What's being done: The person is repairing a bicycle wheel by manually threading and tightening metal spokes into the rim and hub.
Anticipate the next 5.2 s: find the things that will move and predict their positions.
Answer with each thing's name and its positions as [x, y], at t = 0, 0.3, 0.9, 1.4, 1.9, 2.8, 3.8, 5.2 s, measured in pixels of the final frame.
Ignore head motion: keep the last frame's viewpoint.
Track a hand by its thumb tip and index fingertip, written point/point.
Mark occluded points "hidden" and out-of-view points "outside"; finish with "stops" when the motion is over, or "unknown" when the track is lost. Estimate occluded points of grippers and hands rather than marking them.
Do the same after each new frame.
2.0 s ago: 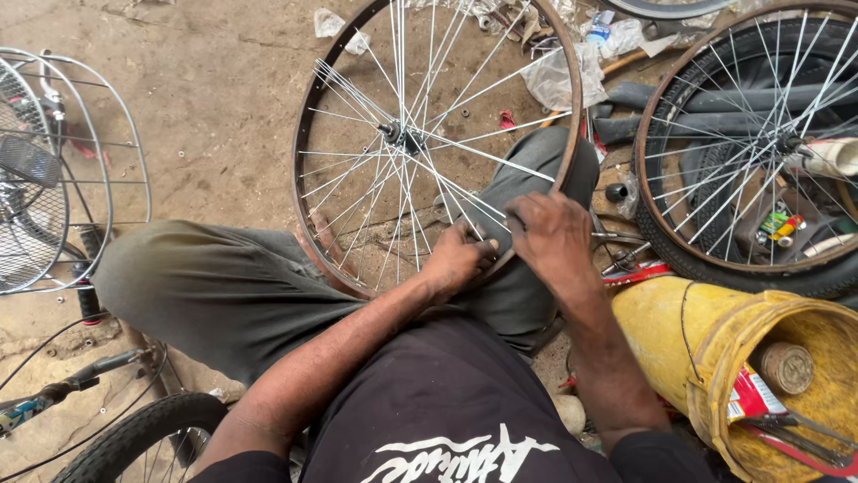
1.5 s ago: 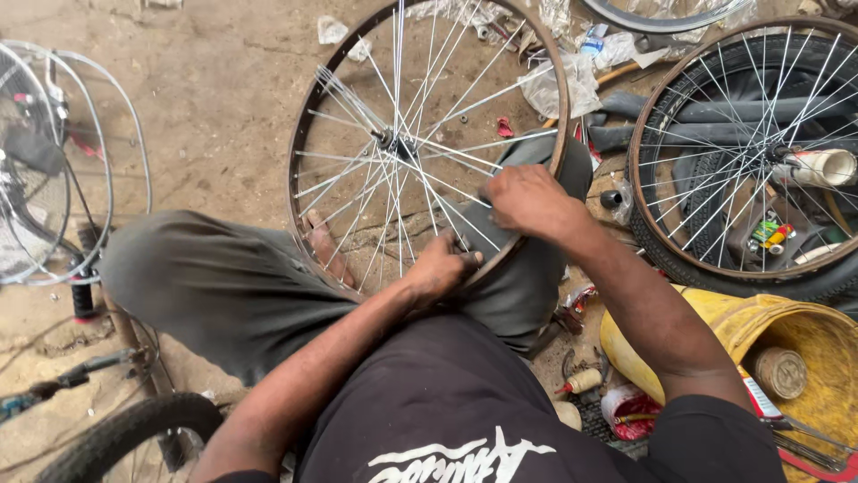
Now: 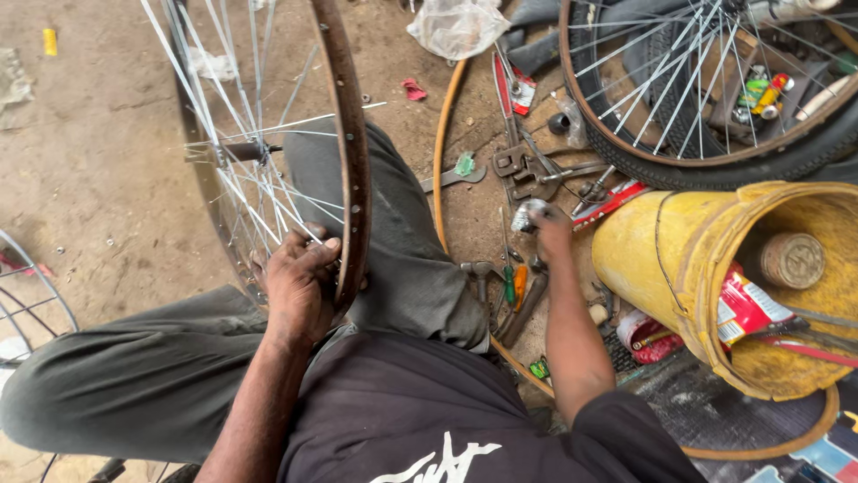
rusty bicycle wheel with loose silver spokes: [265, 141] [265, 141] [270, 142] [268, 141] [265, 147] [265, 164] [250, 167] [245, 176]
small clear plastic packet of spoke nipples: [528, 215] [525, 209] [505, 199] [495, 206] [484, 207] [484, 207] hidden hidden
left hand: [331, 241]/[325, 227] [330, 233]/[326, 220] [331, 228]/[327, 220] [332, 226]/[328, 221] [332, 227]/[331, 221] [358, 228]/[357, 221] [361, 230]/[357, 227] [358, 248]/[371, 256]
right hand: [531, 211]/[535, 202] [536, 204]/[531, 191] [523, 197]/[515, 188] [502, 192]/[500, 193] [511, 196]/[508, 192] [422, 261]/[413, 250] [381, 257]/[384, 247] [374, 268]/[377, 243]

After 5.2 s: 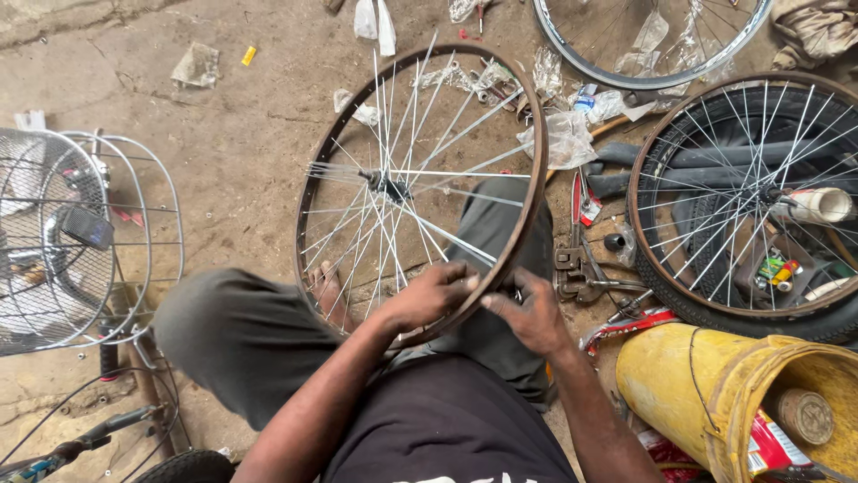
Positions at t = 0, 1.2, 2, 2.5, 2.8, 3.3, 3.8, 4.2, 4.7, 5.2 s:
rusty bicycle wheel with loose silver spokes: [416, 192] [417, 198] [409, 211] [412, 206] [410, 206] [409, 207] [406, 195] [406, 196] stops
left hand: [478, 279]/[478, 290] [482, 281]/[475, 298] [457, 302]/[459, 308] [458, 303]/[457, 304] [456, 292]/[442, 282] [466, 268]/[463, 270] [476, 257]/[481, 272] [478, 256]/[485, 269] [478, 255]/[487, 270] [474, 277]/[479, 289]
right hand: [486, 300]/[490, 281] [482, 305]/[488, 283] [592, 262]/[588, 247] [600, 252]/[590, 249] [547, 268]/[545, 259] [505, 271]/[504, 266] [492, 275]/[493, 271] [491, 277]/[493, 276] [490, 278]/[494, 281] [481, 294]/[488, 285]

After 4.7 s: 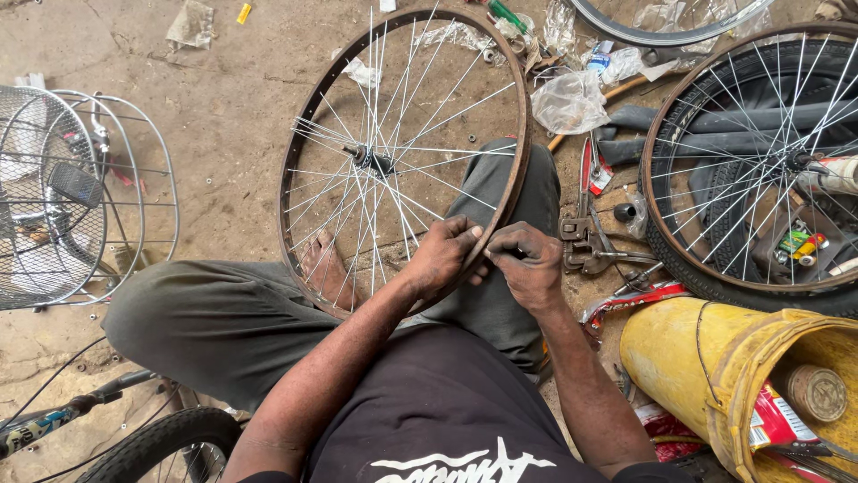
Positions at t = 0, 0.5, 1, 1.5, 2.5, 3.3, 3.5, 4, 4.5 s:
rusty bicycle wheel with loose silver spokes: [399, 164] [403, 169] [406, 175] stops
left hand: [477, 226]/[487, 241] [472, 248]/[478, 261] [479, 251]/[481, 266] [479, 252]/[479, 269] [479, 249]/[476, 263] [440, 305]/[438, 299] [440, 306]/[437, 302] [422, 182]/[405, 175] [405, 165]/[400, 166]
right hand: [488, 249]/[493, 252] [478, 266]/[486, 257] [480, 274]/[502, 263] [482, 277]/[501, 264] [526, 251]/[535, 244] [584, 210]/[580, 201] [581, 211]/[568, 206] [564, 215]/[556, 209] [558, 215]/[551, 208]

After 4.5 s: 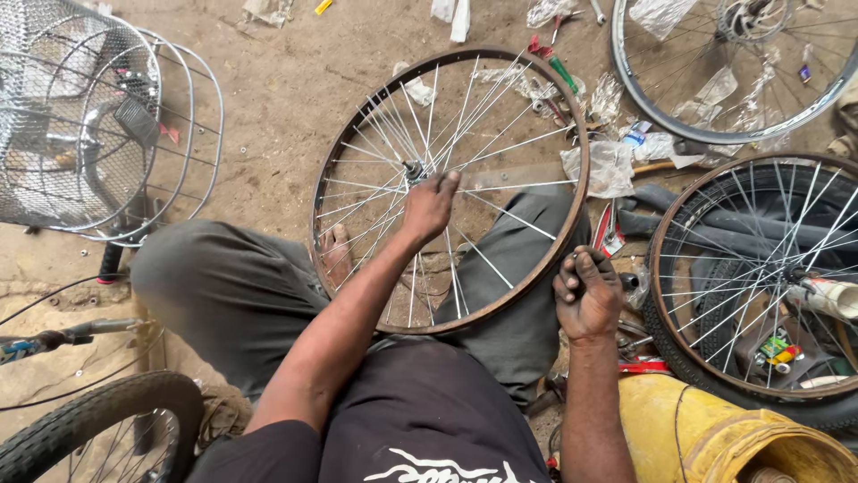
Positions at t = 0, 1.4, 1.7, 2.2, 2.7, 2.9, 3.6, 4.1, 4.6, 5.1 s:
rusty bicycle wheel with loose silver spokes: [446, 188] [457, 181] [457, 186] [456, 181] [459, 183] [458, 184] [464, 176] stops
left hand: [453, 175]/[445, 175] [493, 294]/[487, 278] [494, 286]/[487, 278] [494, 284]/[486, 273] [494, 285]/[483, 270] [494, 285]/[484, 268] [498, 273]/[492, 261] [500, 270]/[491, 262] [495, 270]/[493, 274] [503, 268]/[493, 280]
right hand: [591, 259]/[585, 251] [522, 324]/[523, 316] [508, 316]/[513, 315] [497, 309]/[501, 307] [499, 308]/[502, 307] [498, 310]/[499, 309] [500, 299]/[504, 302] [500, 294]/[512, 293] [496, 287]/[517, 288] [501, 288]/[519, 287]

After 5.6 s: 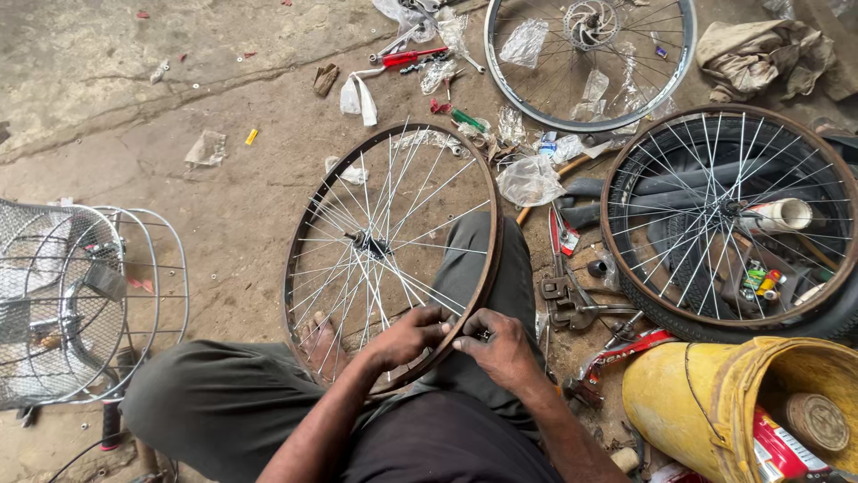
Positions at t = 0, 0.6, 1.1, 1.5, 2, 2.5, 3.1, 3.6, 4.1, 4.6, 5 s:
left hand: [453, 323]/[455, 334] [439, 339]/[440, 344] [432, 342]/[436, 353] [428, 324]/[433, 332] [414, 335]/[410, 326] [405, 343]/[399, 313] [439, 312]/[449, 317] [442, 325]/[446, 340] [452, 325]/[454, 340] stops
right hand: [457, 342]/[469, 332] [554, 296]/[550, 284] [547, 287]/[545, 282] [536, 277]/[533, 271] [531, 277]/[528, 275] [494, 313]/[494, 307] [462, 320]/[462, 319] [458, 337]/[459, 334] [458, 341]/[459, 339] [459, 344]/[467, 335] [460, 350]/[468, 350]

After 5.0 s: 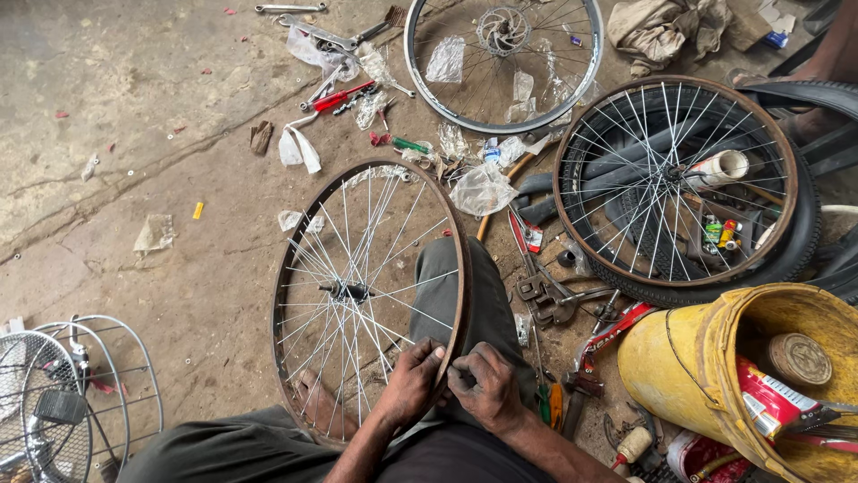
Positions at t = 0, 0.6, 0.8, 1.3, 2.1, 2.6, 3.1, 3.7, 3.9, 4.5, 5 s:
rusty bicycle wheel with loose silver spokes: [367, 298] [365, 303] [366, 302] [362, 298] [370, 303] [377, 303] [379, 300] [366, 317] [371, 319] [372, 310] [367, 304]
left hand: [442, 347]/[449, 363] [444, 348]/[454, 356] [445, 356]/[452, 355] [444, 352]/[449, 365] [440, 398]/[442, 402] [451, 398]/[452, 399] [453, 398]/[452, 404] [420, 422]/[409, 411] [391, 357]/[386, 352] [397, 340]/[393, 339] [393, 338]/[394, 338]
right hand: [450, 371]/[458, 368] [455, 364]/[461, 354] [456, 362]/[462, 352] [454, 363]/[459, 355] [550, 294]/[545, 284] [537, 290]/[532, 287] [532, 289]/[529, 290] [408, 273]/[405, 262] [428, 301]/[432, 293] [375, 287]/[375, 289] [356, 282]/[359, 283]

